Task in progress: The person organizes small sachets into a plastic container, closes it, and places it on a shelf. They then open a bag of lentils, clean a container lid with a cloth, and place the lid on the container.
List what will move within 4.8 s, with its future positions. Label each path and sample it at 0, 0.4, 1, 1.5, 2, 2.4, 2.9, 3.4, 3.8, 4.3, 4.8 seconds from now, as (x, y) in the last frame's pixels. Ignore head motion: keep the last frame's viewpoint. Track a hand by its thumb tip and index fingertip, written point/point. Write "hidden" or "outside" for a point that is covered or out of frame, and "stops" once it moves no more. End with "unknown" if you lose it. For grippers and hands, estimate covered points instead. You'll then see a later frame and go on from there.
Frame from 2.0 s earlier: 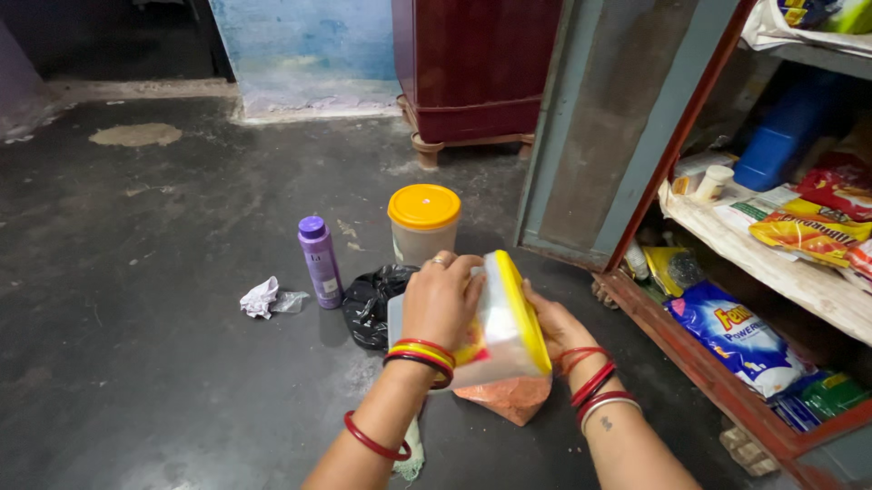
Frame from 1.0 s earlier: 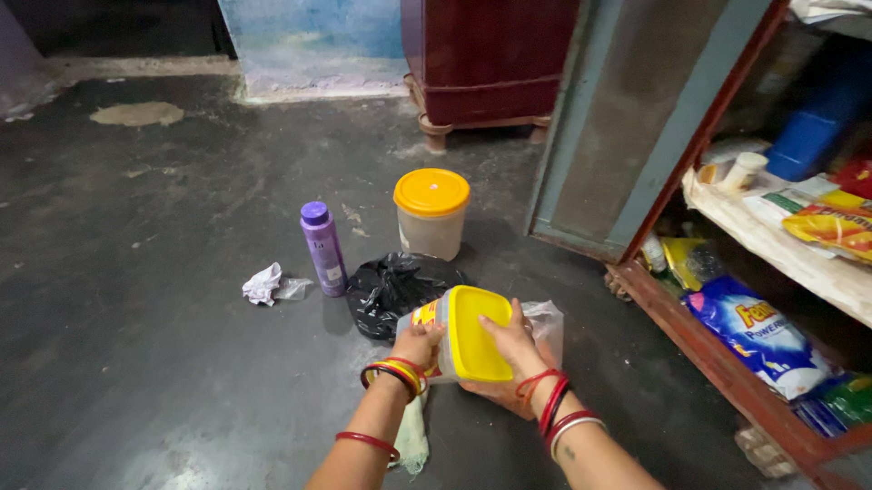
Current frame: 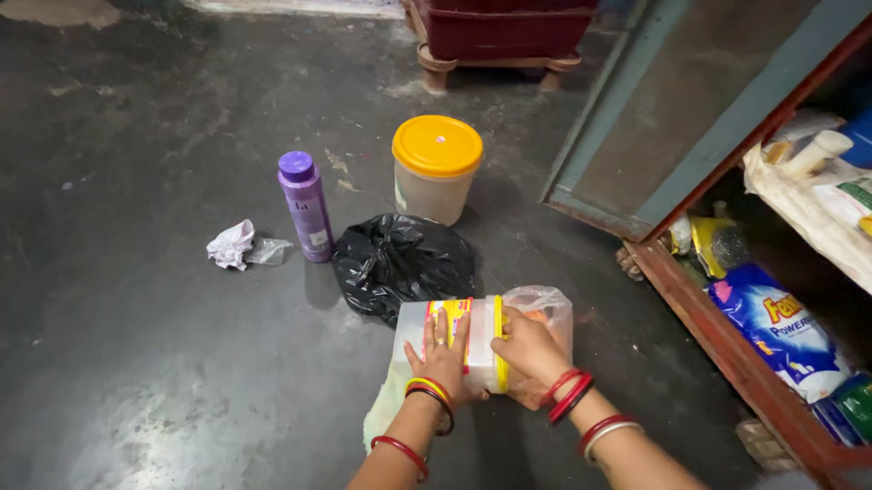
clear square plastic container: (447, 343) (453, 341) (456, 340) (424, 322) (404, 305) (398, 309) (337, 301) (343, 301) (341, 293) (365, 332) (370, 315)
yellow square lid: (500, 343) (503, 341) (507, 342) (514, 325) (480, 344) (473, 336) (472, 350) (452, 351) stops
pale green cloth: (387, 406) (387, 406) (387, 406) (387, 406) (387, 406) (387, 406) (387, 406) (403, 390) (404, 341) (386, 300) hidden
left hand: (485, 402)/(464, 311) (488, 396)/(469, 308) (485, 389)/(474, 308) (408, 367)/(378, 312) (391, 318)/(358, 299) (390, 336)/(377, 316) (347, 331)/(332, 325) (350, 346)/(338, 343) (348, 329)/(335, 322) (384, 365)/(353, 313) (353, 313)/(352, 287)
right hand: (494, 341)/(498, 305) (521, 364)/(498, 330) (511, 349)/(506, 342) (540, 332)/(547, 322) (485, 326)/(494, 318) (497, 304)/(497, 307) (421, 380)/(413, 365) (417, 426)/(401, 416) (424, 314)/(424, 307) (419, 286)/(414, 277) (358, 356)/(345, 352)

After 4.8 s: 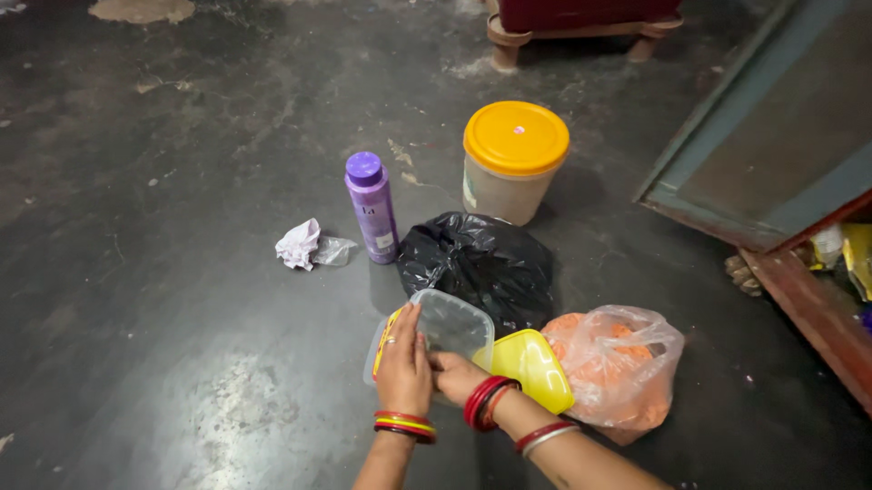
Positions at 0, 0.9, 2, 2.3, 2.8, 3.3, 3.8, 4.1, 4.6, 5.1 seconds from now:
clear square plastic container: (436, 338) (431, 339) (452, 351) (450, 345) (450, 364) (419, 321) (421, 356) (385, 350) (420, 329) (373, 342)
pale green cloth: hidden hidden hidden (487, 406) (530, 427) (486, 383) (477, 418) (458, 382) (483, 329) (525, 330)
left hand: (418, 335)/(417, 306) (420, 341)/(433, 303) (438, 351)/(453, 311) (441, 354)/(456, 314) (449, 357)/(450, 323) (450, 373)/(463, 342) (458, 425)/(463, 403) (442, 386)/(443, 365) (383, 340)/(367, 319) (511, 327)/(477, 298)
right hand: (421, 373)/(406, 366) (414, 355)/(403, 340) (430, 374)/(425, 359) (491, 375)/(480, 374) (546, 390)/(530, 380) (489, 333)/(473, 344) (470, 370)/(462, 373) (467, 349)/(464, 353) (517, 306)/(513, 316) (535, 310)/(527, 313)

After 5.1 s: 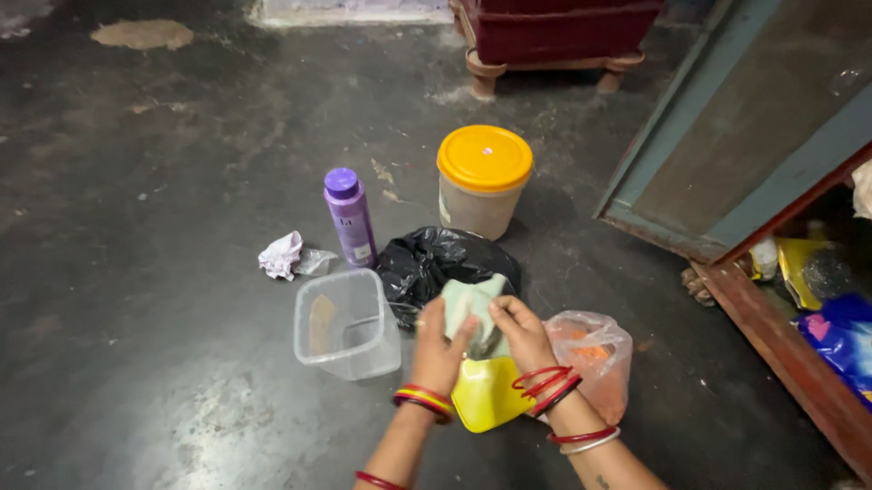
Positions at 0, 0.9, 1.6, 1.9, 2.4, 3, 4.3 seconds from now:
yellow square lid: (490, 391) (499, 359) (648, 321) (728, 346) (708, 324) (589, 302) (630, 410)
pale green cloth: (474, 313) (463, 338) (592, 232) (663, 236) (603, 290) (436, 277) (548, 286)
left hand: (472, 320)/(443, 294) (459, 346)/(440, 324) (607, 250)/(611, 190) (670, 284)/(687, 213) (621, 294)/(608, 240) (441, 236)/(430, 204) (582, 284)/(552, 236)
right hand: (496, 307)/(489, 310) (516, 337)/(510, 324) (657, 321)/(615, 182) (700, 357)/(690, 185) (743, 269)/(727, 177) (593, 342)/(578, 257) (702, 293)/(567, 270)

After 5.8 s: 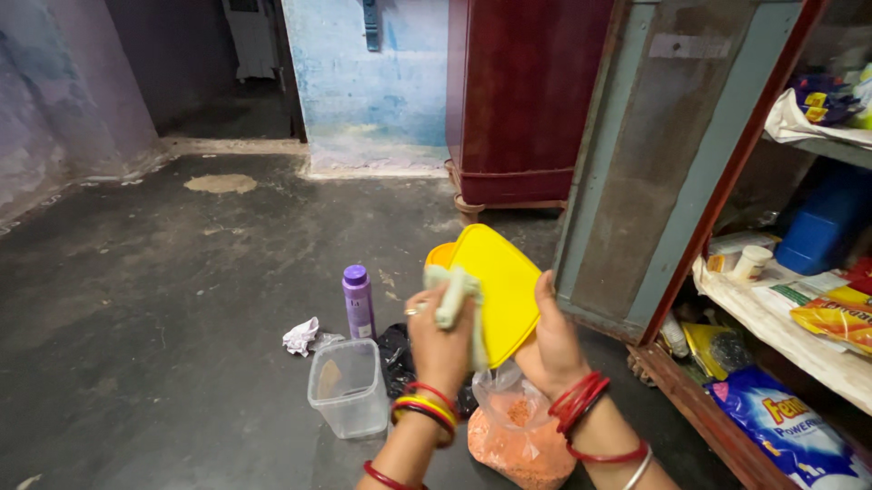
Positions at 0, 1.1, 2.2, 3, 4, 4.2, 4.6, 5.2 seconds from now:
yellow square lid: (493, 295) (493, 301) (481, 312) (493, 313) (481, 289) (479, 282) (467, 315) (470, 321)
pale green cloth: (458, 302) (447, 294) (442, 288) (442, 297) (467, 300) (495, 301) (436, 296) (435, 296)
left hand: (471, 300)/(456, 282) (463, 291)/(450, 276) (457, 285)/(441, 268) (463, 305)/(431, 256) (477, 302)/(455, 273) (511, 308)/(488, 283) (446, 286)/(429, 273) (449, 287)/(429, 276)
right hand: (547, 274)/(494, 267) (550, 273)/(488, 265) (534, 283)/(477, 275) (553, 272)/(489, 270) (503, 295)/(485, 277) (520, 279)/(481, 276) (487, 304)/(459, 286) (485, 312)/(462, 294)

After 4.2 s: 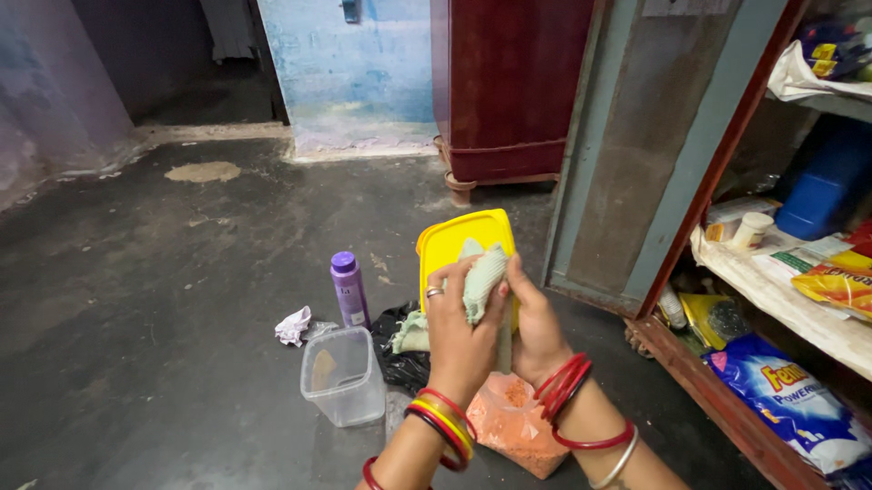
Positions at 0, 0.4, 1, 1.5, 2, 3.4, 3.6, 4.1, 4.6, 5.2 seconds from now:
clear square plastic container: (343, 377) (343, 377) (343, 377) (343, 377) (343, 377) (343, 377) (343, 377) (343, 377) (343, 377) (329, 363)
yellow square lid: (466, 265) (455, 301) (458, 307) (454, 304) (471, 295) (466, 296) (480, 286) (488, 281) (456, 298) (424, 320)
pale green cloth: (484, 286) (420, 283) (419, 282) (406, 273) (444, 282) (426, 295) (438, 306) (445, 354) (424, 445) (424, 445)
left hand: (501, 292)/(476, 267) (432, 271)/(414, 258) (435, 272)/(414, 261) (414, 264)/(393, 251) (457, 277)/(438, 264) (437, 290)/(412, 278) (447, 304)/(423, 289) (451, 337)/(438, 325) (424, 354)/(414, 344) (392, 387)/(386, 367)
right hand: (510, 261)/(468, 259) (475, 290)/(446, 271) (474, 297)/(450, 279) (473, 298)/(451, 279) (494, 287)/(470, 270) (491, 284)/(467, 267) (502, 274)/(481, 261) (515, 270)/(500, 255) (483, 283)/(472, 269) (446, 300)/(434, 293)

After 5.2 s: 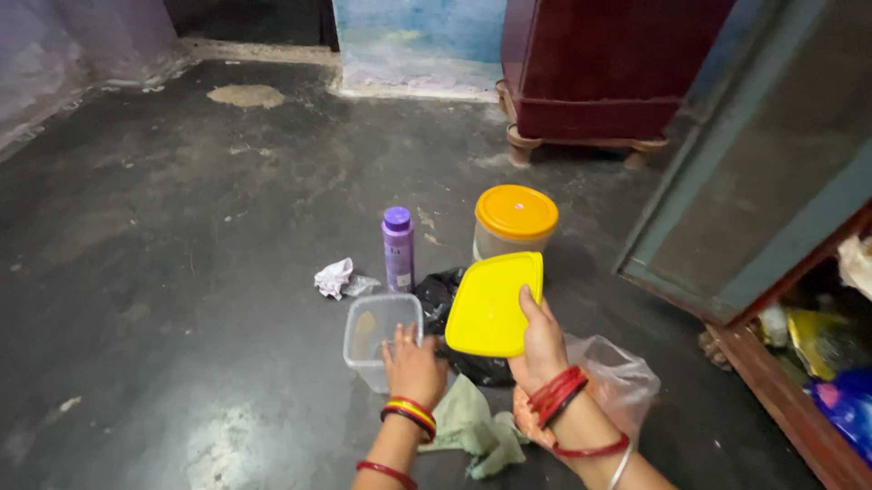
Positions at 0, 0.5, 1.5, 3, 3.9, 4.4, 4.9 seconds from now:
clear square plastic container: (381, 340) (391, 343) (414, 353) (417, 361) hidden hidden hidden
yellow square lid: (495, 304) (471, 309) (428, 355) (424, 353) (428, 378) (431, 403) (442, 409)
left hand: (442, 364)/(435, 341) (435, 378)/(448, 377) (391, 349)/(379, 335) (384, 345)/(379, 339) (382, 368)/(384, 371) (390, 342)/(394, 355) (434, 352)/(424, 357)
right hand: (527, 286)/(510, 272) (502, 292)/(490, 283) (465, 337)/(464, 327) (460, 337)/(452, 331) (461, 374)/(466, 354) (463, 387)/(463, 364) (466, 388)/(463, 366)

